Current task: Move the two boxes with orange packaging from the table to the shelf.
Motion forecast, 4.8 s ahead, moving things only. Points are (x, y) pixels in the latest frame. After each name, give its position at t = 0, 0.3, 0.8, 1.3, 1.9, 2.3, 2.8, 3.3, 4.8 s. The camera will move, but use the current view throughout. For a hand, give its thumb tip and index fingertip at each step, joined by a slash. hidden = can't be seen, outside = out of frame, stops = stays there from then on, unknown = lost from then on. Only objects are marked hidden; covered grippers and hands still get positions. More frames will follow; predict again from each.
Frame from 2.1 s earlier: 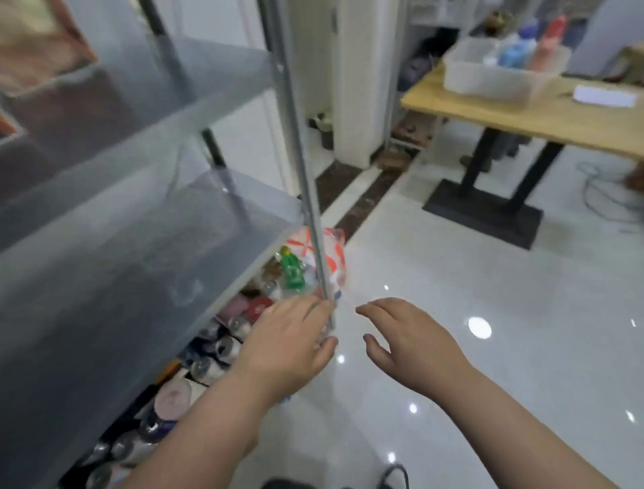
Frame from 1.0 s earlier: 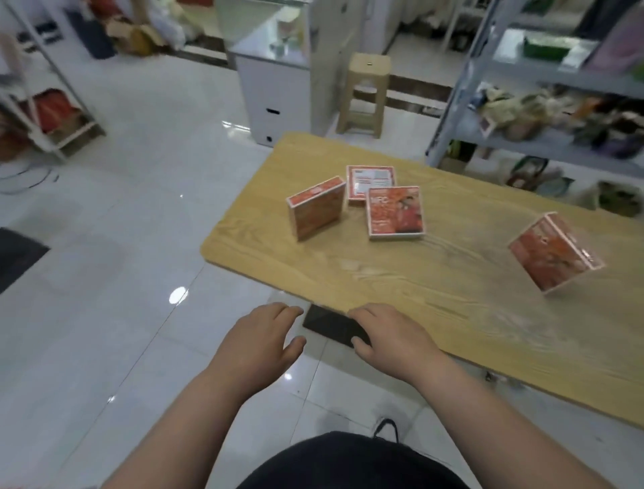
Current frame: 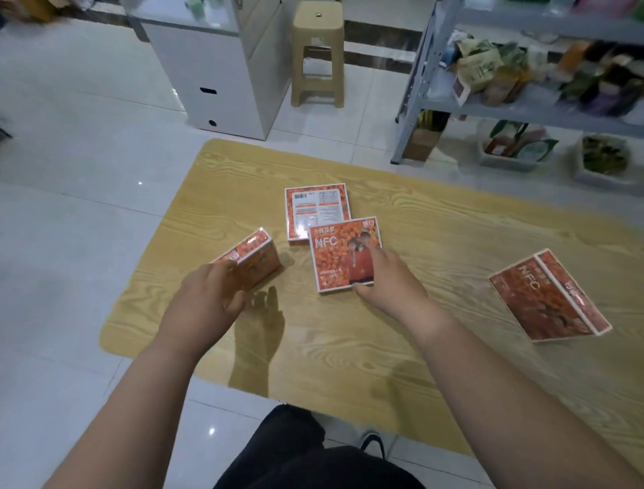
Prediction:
orange NFC juice box: (252, 260) (253, 261) (258, 297) (147, 451) outside outside hidden hidden hidden
orange NFC juice box: (346, 254) (347, 258) (345, 283) (251, 336) outside outside hidden hidden hidden
left hand: (238, 298)/(230, 269) (241, 282)/(229, 256) (241, 302)/(240, 278) (55, 477)/(62, 465) outside unknown
right hand: (352, 287)/(368, 247) (339, 256)/(375, 236) (363, 274)/(370, 262) (274, 313)/(260, 305) outside outside unknown

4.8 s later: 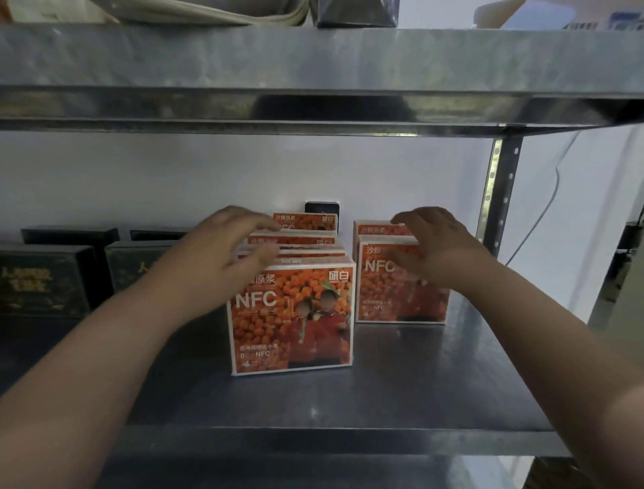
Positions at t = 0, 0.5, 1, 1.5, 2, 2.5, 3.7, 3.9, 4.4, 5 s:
left hand: (278, 242)/(284, 224) (304, 225)/(306, 236) (302, 227)/(305, 231) (303, 229)/(304, 232) (278, 218)/(275, 193) (338, 353)/(349, 273) unknown
right hand: (389, 252)/(395, 219) (327, 233)/(333, 223) (325, 232)/(324, 224) (315, 228)/(313, 221) (305, 200)/(298, 186) (386, 347)/(400, 281) unknown

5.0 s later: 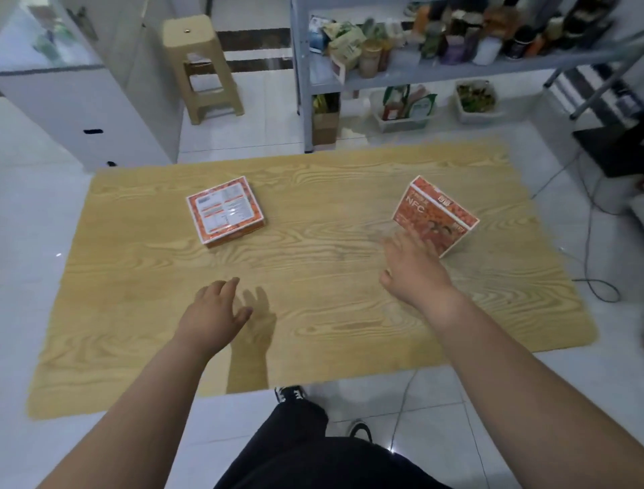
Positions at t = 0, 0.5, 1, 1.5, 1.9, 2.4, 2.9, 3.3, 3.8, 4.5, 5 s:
orange NFC juice box: (225, 211) (227, 209) (288, 282) (311, 332) (314, 331) (265, 380) outside outside hidden hidden hidden
orange NFC juice box: (434, 216) (415, 209) (358, 243) (364, 287) (363, 288) (344, 312) (139, 451) outside outside hidden hidden
left hand: (249, 309)/(232, 281) (238, 245)/(215, 212) (309, 325)/(278, 300) (318, 404)/(304, 361) (323, 396)/(313, 367) (215, 412)/(219, 407) outside outside unknown
right hand: (384, 271)/(384, 237) (412, 220)/(433, 196) (362, 254)/(362, 232) (386, 295)/(372, 276) (394, 302)/(371, 277) (346, 291)/(338, 275) (90, 389)/(88, 396) outside unknown

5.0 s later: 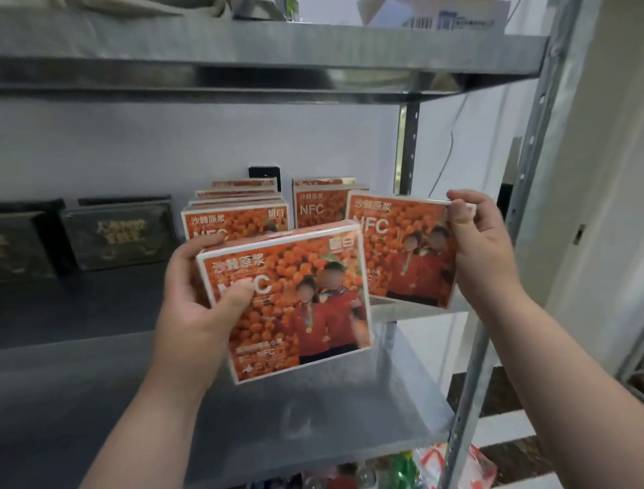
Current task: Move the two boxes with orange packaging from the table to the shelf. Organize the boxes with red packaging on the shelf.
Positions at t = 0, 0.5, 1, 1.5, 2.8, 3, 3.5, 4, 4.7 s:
orange NFC juice box: (289, 302) (364, 251) (364, 245) (359, 244) hidden hidden hidden hidden hidden
orange NFC juice box: (404, 250) (348, 200) (344, 198) (341, 195) hidden hidden hidden hidden hidden
left hand: (255, 283)/(224, 242) (340, 244)/(329, 206) (339, 235)/(330, 196) (302, 234)/(273, 199) outside outside outside outside outside
right hand: (455, 200)/(449, 199) (379, 192)/(372, 189) (375, 168)/(361, 186) (366, 223)/(360, 197) outside outside outside outside outside

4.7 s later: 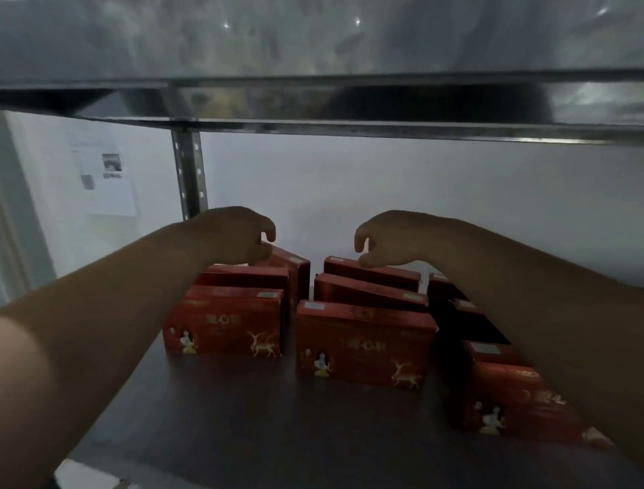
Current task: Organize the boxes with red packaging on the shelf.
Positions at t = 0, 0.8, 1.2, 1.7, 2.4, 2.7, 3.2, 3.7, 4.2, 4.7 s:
red box with gold deer: (370, 293) (370, 293) (370, 293) (370, 293) (372, 296) (373, 293) (359, 289) (357, 288) (351, 287) (351, 278)
red box with gold deer: (288, 268) (258, 257) (245, 255) (238, 254) (195, 253) stops
red box with gold deer: (371, 272) (361, 271) (354, 270) (354, 268) (327, 264) stops
left hand: (271, 248)/(273, 242) (268, 256)/(280, 251) (265, 257)/(277, 250) (265, 258)/(275, 251) (266, 271)/(260, 268) (239, 285)/(251, 272) (246, 279)/(262, 263) (247, 277)/(263, 262) (258, 261)/(266, 244) (244, 321)/(267, 279)
right hand: (360, 260)/(357, 249) (361, 275)/(353, 261) (357, 272)/(349, 260) (358, 269)/(349, 257) (328, 284)/(350, 275) (347, 296)/(346, 275) (340, 282)/(336, 267) (342, 283)/(339, 273) (325, 279)/(328, 267) (314, 340)/(314, 289)

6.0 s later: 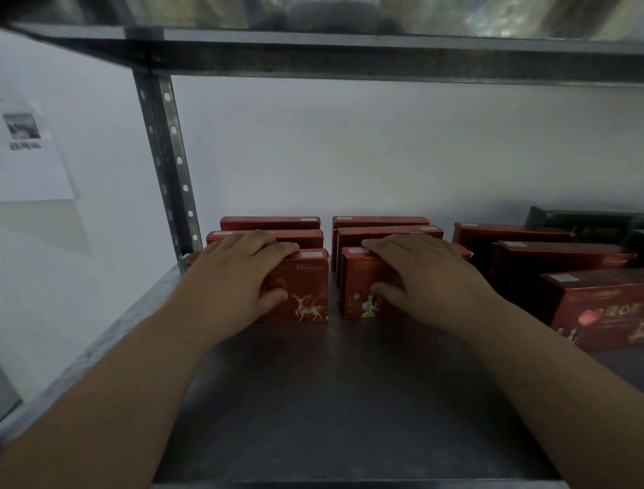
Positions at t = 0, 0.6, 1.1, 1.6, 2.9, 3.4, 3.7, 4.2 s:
red box with gold deer: (508, 235) (508, 235) (508, 235) (508, 235) (488, 234) (485, 233) (485, 232) (499, 233)
left hand: (283, 296)/(288, 244) (283, 294)/(288, 242) (308, 278)/(319, 249) (514, 370)/(514, 339) (521, 381)/(521, 341) stops
right hand: (370, 285)/(365, 235) (372, 283)/(369, 232) (379, 280)/(377, 240) (518, 227)/(505, 212) (486, 235)/(466, 217) (482, 234)/(462, 216) (483, 235)/(463, 217) (524, 237)/(508, 230)

